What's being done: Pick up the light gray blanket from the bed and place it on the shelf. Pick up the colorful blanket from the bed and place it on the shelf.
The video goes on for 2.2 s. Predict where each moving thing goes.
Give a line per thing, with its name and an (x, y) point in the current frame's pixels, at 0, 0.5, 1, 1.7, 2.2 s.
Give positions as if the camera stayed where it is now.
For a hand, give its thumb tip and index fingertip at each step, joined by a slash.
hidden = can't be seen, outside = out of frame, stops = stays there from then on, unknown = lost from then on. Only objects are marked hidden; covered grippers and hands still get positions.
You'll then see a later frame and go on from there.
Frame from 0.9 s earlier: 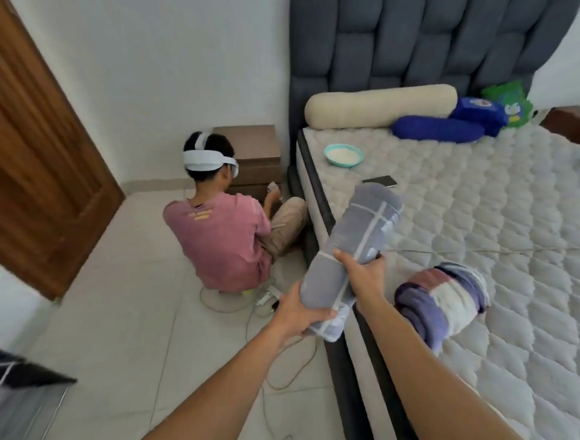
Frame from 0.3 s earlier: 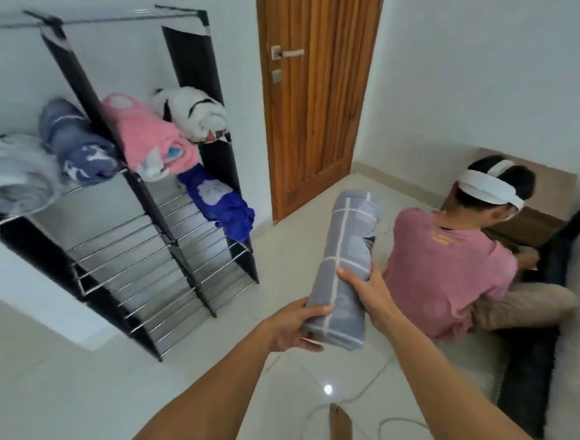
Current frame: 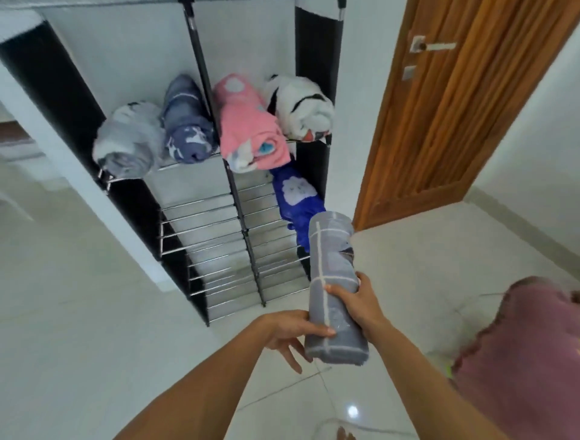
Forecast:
light gray checked rolled blanket: (333, 289) (270, 195) (240, 181) (231, 171) (231, 171)
left hand: (336, 335)/(328, 324) (290, 269)/(276, 256) (257, 224)/(253, 220) (266, 237)/(261, 244) (359, 278)/(353, 281)
right hand: (325, 282)/(349, 269) (272, 229)/(291, 221) (259, 197)/(266, 191) (296, 224)/(297, 224) (404, 322)/(403, 317)

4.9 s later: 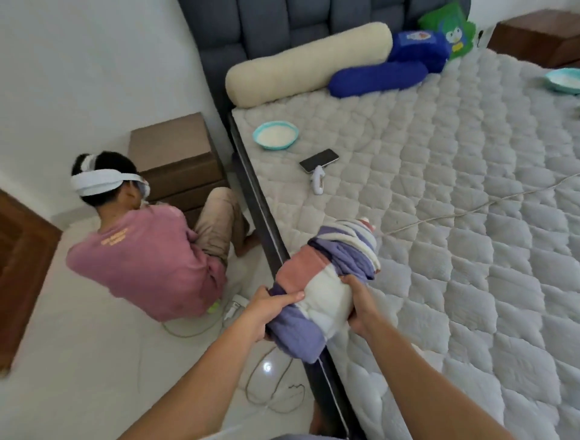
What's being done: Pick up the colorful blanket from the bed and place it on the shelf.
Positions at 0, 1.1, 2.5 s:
purple, cream and coral rolled blanket: (320, 289) outside outside
left hand: (309, 293)/(282, 291) outside outside
right hand: (336, 279)/(335, 275) outside outside

